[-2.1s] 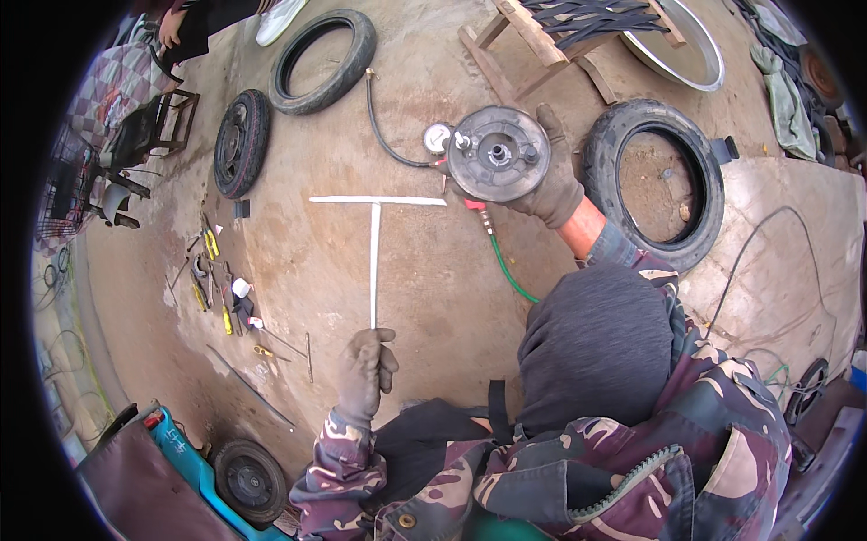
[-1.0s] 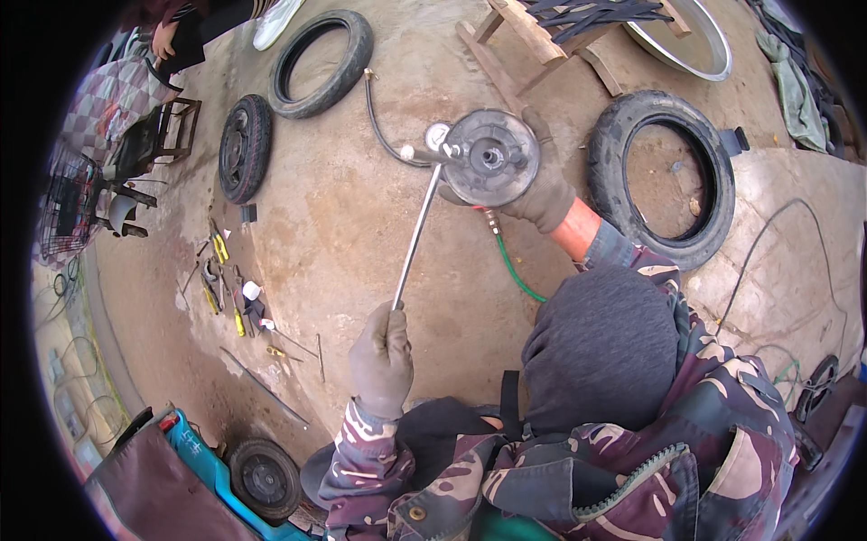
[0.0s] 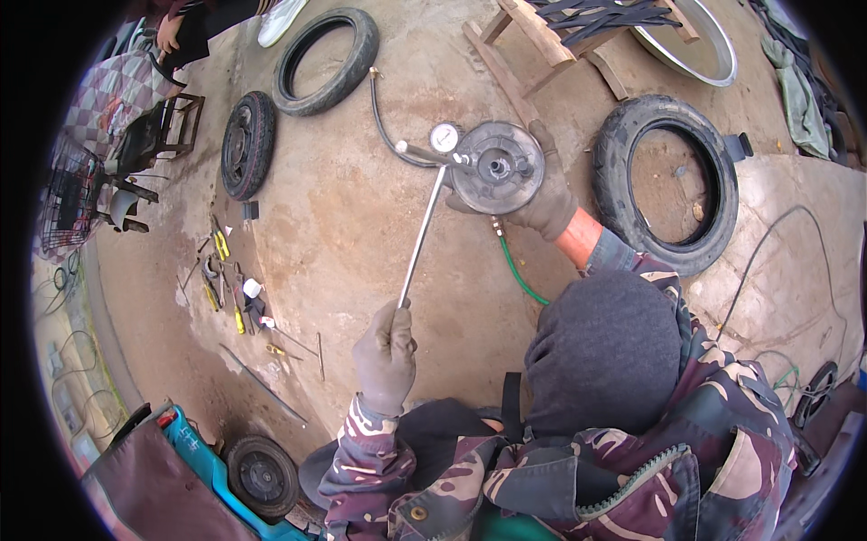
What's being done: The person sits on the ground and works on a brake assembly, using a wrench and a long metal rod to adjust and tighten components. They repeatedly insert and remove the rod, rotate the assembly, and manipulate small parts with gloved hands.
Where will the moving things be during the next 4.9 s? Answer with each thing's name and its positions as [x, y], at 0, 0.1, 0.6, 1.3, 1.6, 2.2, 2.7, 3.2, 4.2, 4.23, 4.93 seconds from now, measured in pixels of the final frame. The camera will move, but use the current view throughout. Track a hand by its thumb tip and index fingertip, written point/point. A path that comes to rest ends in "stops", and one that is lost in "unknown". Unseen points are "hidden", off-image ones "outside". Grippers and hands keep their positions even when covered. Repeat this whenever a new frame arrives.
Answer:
round dark brake backing plate: [497, 168] [496, 170] [496, 171] [497, 170] [490, 166] [433, 260] [419, 252] [406, 258] [389, 262] stops
metal T-handle wrench: [424, 226] [417, 217] [428, 230] [414, 231] [432, 270] hidden hidden [417, 323] stops
silver brake lever arm: hidden hidden hidden hidden hidden [431, 267] [436, 230] [433, 255] [413, 258] [413, 258] [383, 275]
small coiled return spring: hidden hidden hidden hidden hidden hidden [427, 226] [420, 252] [397, 250] [396, 250] hidden
left hand: [403, 317]/[402, 308] [399, 318]/[399, 306] [404, 325]/[400, 309] [400, 324]/[414, 318] [431, 322]/[453, 333] [410, 269]/[424, 238] [442, 282]/[406, 243] [438, 289]/[375, 220] [408, 267]/[358, 218] [410, 268]/[359, 218] [330, 260]/[378, 225]
right hand: [545, 119]/[473, 127] [540, 118]/[466, 132] [546, 120]/[474, 124] [542, 123]/[479, 131] [477, 195]/[481, 130] [455, 307]/[418, 206] [425, 265]/[430, 229] [432, 287]/[417, 237] [429, 285]/[439, 278] [430, 287]/[440, 281] [441, 222]/[430, 225]

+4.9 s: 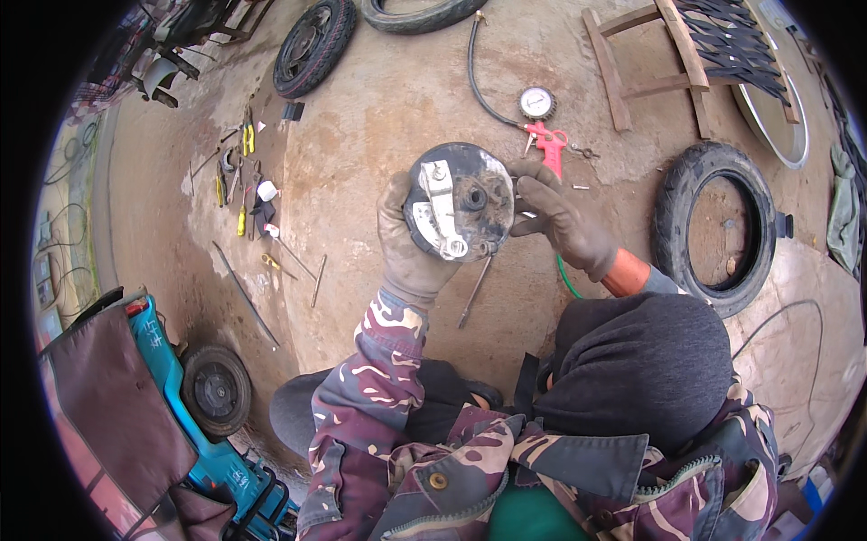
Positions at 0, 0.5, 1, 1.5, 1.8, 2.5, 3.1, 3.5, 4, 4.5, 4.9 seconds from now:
round dark brake backing plate: [461, 202] [512, 223] [519, 209] [522, 206] [539, 205] [595, 172] [595, 175] [596, 173] stops
metal T-handle wrench: [484, 273] [484, 273] [484, 273] [484, 273] [484, 273] [475, 203] [465, 154] [474, 154] [530, 201] [499, 175] [499, 170]
silver brake lever arm: [442, 210] [470, 228] [483, 208] [487, 191] [509, 188] hidden hidden hidden hidden hidden hidden
left hand: [394, 173]/[456, 156] [458, 203]/[454, 179] [472, 196]/[471, 183] [500, 211]/[496, 180] [499, 230]/[486, 207] [457, 265]/[475, 277] [452, 265]/[471, 262] [454, 272]/[475, 273] [486, 288]/[498, 287] [474, 283]/[492, 282] [473, 269]/[496, 287]
right hand: [524, 178]/[503, 177] [549, 182]/[502, 189] [532, 226]/[495, 174] [521, 265]/[529, 147] [536, 258]/[540, 142] [591, 221]/[590, 118] [583, 219]/[591, 126] [583, 215]/[598, 124] [582, 215]/[595, 122] stops

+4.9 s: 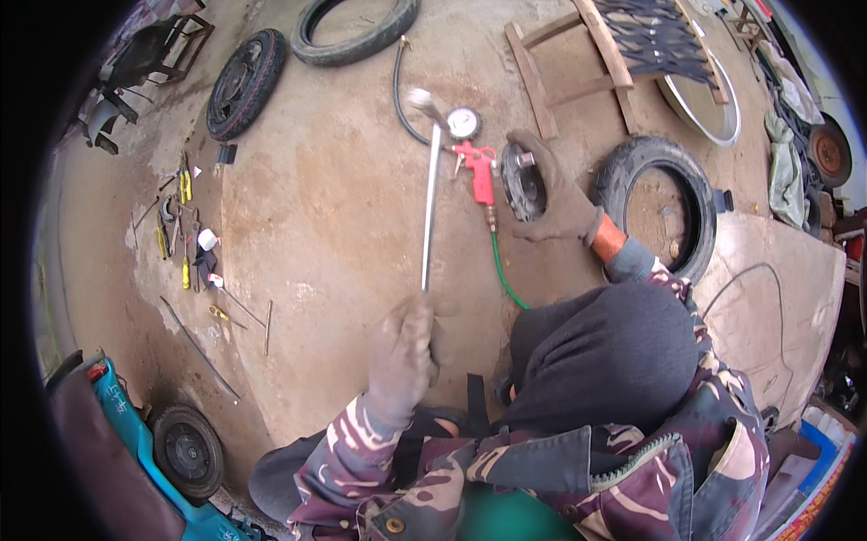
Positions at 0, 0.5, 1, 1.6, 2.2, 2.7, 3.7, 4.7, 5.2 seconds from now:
round dark brake backing plate: [523, 181] [528, 173] [519, 187] [527, 187] [530, 187] [527, 188] [529, 194] [535, 195] [535, 212]
metal T-handle wrench: [431, 200] [434, 180] [474, 231] [432, 202] [421, 191] [467, 219] [437, 192] [439, 212] [429, 209]
silver brake lever arm: hidden [509, 171] [505, 173] [500, 175] [505, 176] hidden hidden [511, 190] [510, 205]
left hand: [417, 298]/[443, 312] [421, 316]/[450, 322] [443, 307]/[468, 330] [425, 311]/[469, 335] [416, 299]/[433, 304] [436, 305]/[441, 312] [422, 308]/[441, 321] [428, 294]/[450, 317] [429, 286]/[410, 267]
right hand: [514, 230]/[519, 133] [516, 214]/[523, 136] [515, 234]/[519, 145] [516, 234]/[523, 141] [521, 231]/[526, 141] [522, 231]/[527, 146] [517, 237]/[523, 151] [522, 235]/[534, 155] [561, 204]/[509, 182]

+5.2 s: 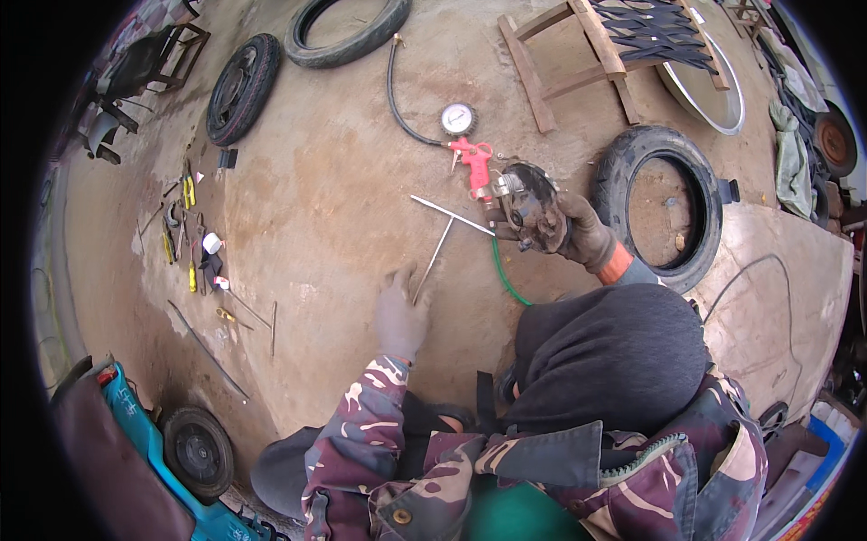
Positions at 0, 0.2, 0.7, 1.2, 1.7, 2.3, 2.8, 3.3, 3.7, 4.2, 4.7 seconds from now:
round dark brake backing plate: [532, 207] [510, 234] [505, 240] [509, 243] [511, 252] [517, 253] [512, 264] [520, 261] stops
silver brake lever arm: [507, 200] [469, 229] [464, 233] [468, 228] [471, 237] [476, 238] [473, 249] [478, 246] [477, 254] [479, 242] [474, 244]
left hand: [429, 284]/[410, 265] [466, 252]/[451, 211] [469, 245]/[456, 213] [474, 247]/[460, 220] [455, 243]/[464, 216] [456, 236]/[475, 214] [468, 265]/[479, 233] [472, 264]/[482, 229] [479, 273]/[486, 236] [485, 260]/[481, 225] [483, 260]/[477, 231]
right hand: [558, 198]/[506, 177] [527, 249]/[485, 194] [524, 243]/[482, 205] [542, 195]/[485, 212] [536, 196]/[477, 223] [540, 208]/[478, 230] [542, 216]/[480, 234] [552, 218]/[482, 225] [552, 222]/[491, 229] stops

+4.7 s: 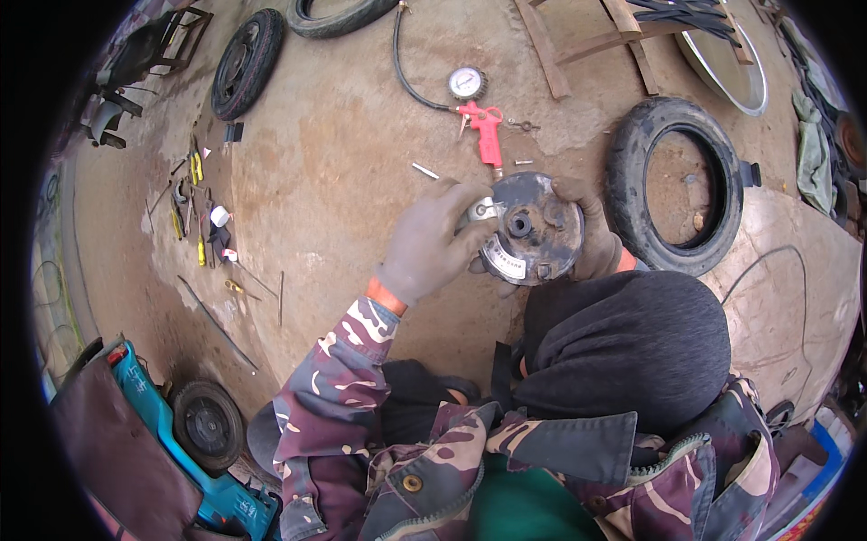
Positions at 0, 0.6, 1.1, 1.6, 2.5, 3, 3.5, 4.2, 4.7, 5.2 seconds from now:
round dark brake backing plate: [530, 227] [521, 226] [530, 228] [532, 231] [527, 232] [530, 220] [532, 208] [540, 190] [511, 205] [515, 199]
small coiled return spring: hidden hidden hidden hidden hidden hidden [488, 190] [472, 155] [459, 128] [459, 128]
left hand: [490, 227]/[484, 196] [485, 224]/[476, 187] [495, 223]/[485, 191] [496, 227]/[491, 193] [499, 226]/[493, 191] [399, 128]/[397, 121] [478, 196]/[471, 172] [480, 188]/[465, 158] [474, 181]/[481, 173] [479, 187]/[473, 184]
right hand: [560, 187]/[501, 192] [542, 177]/[491, 183] unknown

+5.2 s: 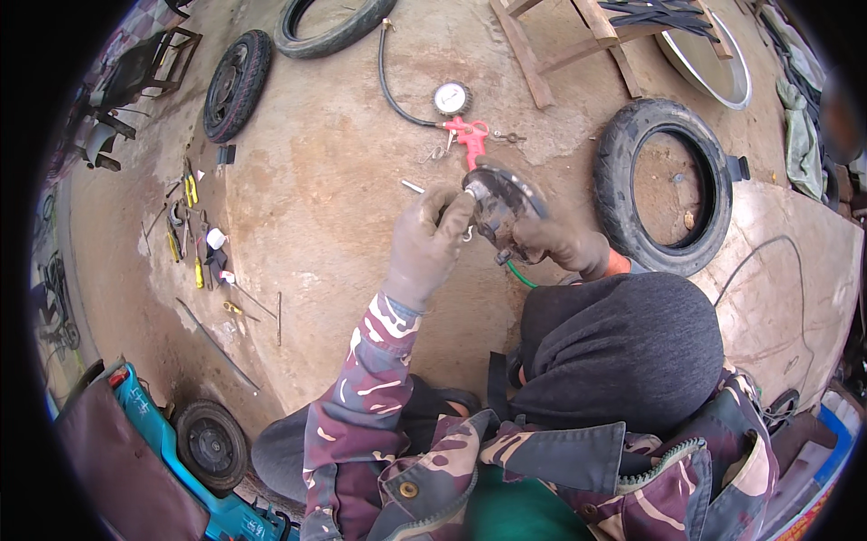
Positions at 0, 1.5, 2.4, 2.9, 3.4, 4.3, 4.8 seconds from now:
round dark brake backing plate: [503, 212] [490, 174] [466, 155] [484, 139] [500, 142] [492, 145] [501, 139]
metal T-handle wrench: [413, 187] [413, 187] [431, 243] [401, 219] [330, 170] [408, 201] [372, 179]
left hand: [466, 202]/[461, 199] [456, 198]/[466, 186] [409, 303]/[394, 294] [385, 295]/[401, 306] [356, 308]/[379, 302] [381, 297]/[391, 307] [369, 295]/[383, 297]
right hand: [518, 235]/[486, 194] [508, 176]/[488, 147] [491, 162]/[455, 139] [495, 147]/[467, 126] [507, 152]/[480, 130] [497, 158]/[471, 134] [499, 150]/[479, 131]

